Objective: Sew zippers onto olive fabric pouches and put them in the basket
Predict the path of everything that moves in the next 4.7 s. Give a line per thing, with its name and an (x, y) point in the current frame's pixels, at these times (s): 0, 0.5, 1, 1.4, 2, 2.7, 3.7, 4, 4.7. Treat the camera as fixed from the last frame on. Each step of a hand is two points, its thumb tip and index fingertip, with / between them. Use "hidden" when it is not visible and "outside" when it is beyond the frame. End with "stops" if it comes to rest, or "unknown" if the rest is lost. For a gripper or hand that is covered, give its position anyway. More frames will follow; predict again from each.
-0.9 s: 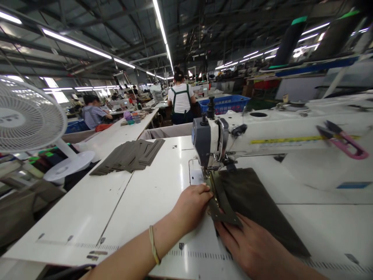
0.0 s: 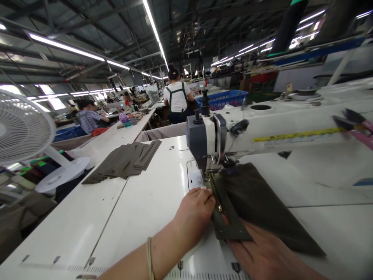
olive fabric pouch with brass zipper: (248, 205) (241, 191) (237, 183) (237, 180) (229, 187) (233, 189) (234, 184) stops
left hand: (215, 206)/(216, 202) (212, 194)/(214, 191) (208, 191)/(211, 189) (209, 192)/(211, 194) (210, 198)/(216, 194) (211, 197)/(217, 195) (207, 200)/(219, 193) (209, 205)/(216, 201) (210, 204)/(215, 201)
right hand: (238, 240)/(219, 234) (231, 214)/(212, 213) (225, 203)/(216, 207) (217, 188)/(217, 188) (223, 180)/(223, 185) (224, 179)/(224, 180) (224, 174)/(224, 176) (233, 209)/(220, 202) (234, 203)/(221, 201)

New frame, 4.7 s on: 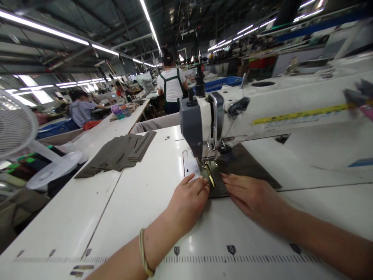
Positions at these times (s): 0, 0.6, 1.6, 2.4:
olive fabric pouch with brass zipper: (232, 170) (234, 168) (226, 162) (222, 162)
left hand: (206, 192)/(211, 189) (207, 186)/(209, 187) (203, 175)/(204, 177) (202, 175)/(203, 176)
right hand: (229, 190)/(217, 188) (227, 186)/(217, 186) (220, 169)/(215, 173) (218, 167)/(216, 170)

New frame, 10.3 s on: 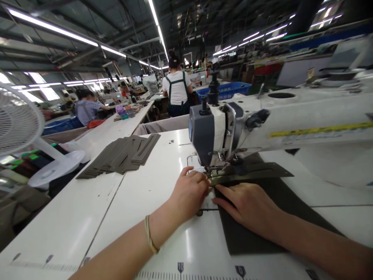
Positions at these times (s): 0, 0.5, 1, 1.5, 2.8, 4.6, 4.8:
olive fabric pouch with brass zipper: (256, 194) (259, 195) (256, 196) (256, 195) (238, 221) (258, 223) (257, 224)
left hand: (209, 186)/(211, 186) (210, 186)/(212, 186) (211, 185)/(212, 186) (210, 183)/(209, 185) (212, 224)/(215, 213) (210, 200)/(211, 201) (211, 201)/(212, 201)
right hand: (216, 197)/(219, 196) (222, 191)/(214, 180) (221, 189)/(216, 182) (219, 187)/(214, 179) (268, 263)/(246, 228) (264, 169)/(253, 169) (256, 172)/(248, 171)

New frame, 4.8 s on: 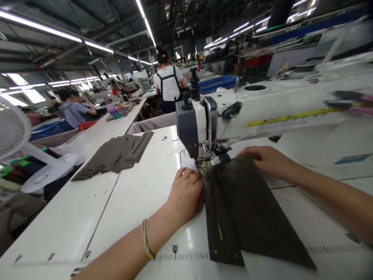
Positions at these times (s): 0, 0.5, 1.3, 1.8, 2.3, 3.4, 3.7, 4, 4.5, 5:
olive fabric pouch with brass zipper: (242, 206) (245, 206) (242, 206) (239, 202) (239, 199) (236, 188) (233, 187) (229, 181) (226, 177) (226, 177)
left hand: (201, 190)/(203, 190) (202, 190)/(202, 192) (205, 185)/(208, 184) (203, 186)/(207, 183) (204, 193)/(209, 187) (207, 200)/(211, 195) (206, 197)/(211, 193) (205, 190)/(209, 187) (200, 182)/(206, 181) (201, 185)/(206, 181)
right hand: (242, 160)/(235, 161) (234, 157)/(242, 162) (215, 181)/(205, 171) (214, 180)/(204, 171) (214, 193)/(213, 185) (221, 210)/(213, 207) (214, 185)/(207, 175) (212, 175)/(206, 169) (208, 167)/(207, 167) (209, 174)/(208, 169)

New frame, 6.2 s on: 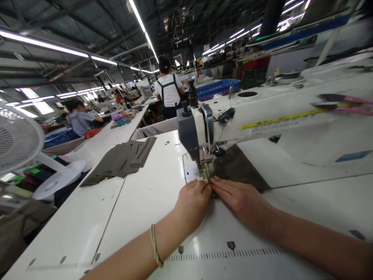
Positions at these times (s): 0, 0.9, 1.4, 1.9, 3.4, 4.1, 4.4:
olive fabric pouch with brass zipper: (230, 171) (226, 167) (223, 165) (221, 164) (241, 177) (239, 184) (239, 180)
left hand: (208, 191)/(211, 191) (203, 187)/(208, 185) (203, 178)/(205, 178) (203, 176)/(204, 177) (195, 164)/(199, 179) (270, 222)/(267, 199) (267, 219)/(268, 203)
right hand: (225, 190)/(212, 186) (216, 183)/(208, 176) (213, 174)/(205, 174) (212, 172)/(206, 174) unknown

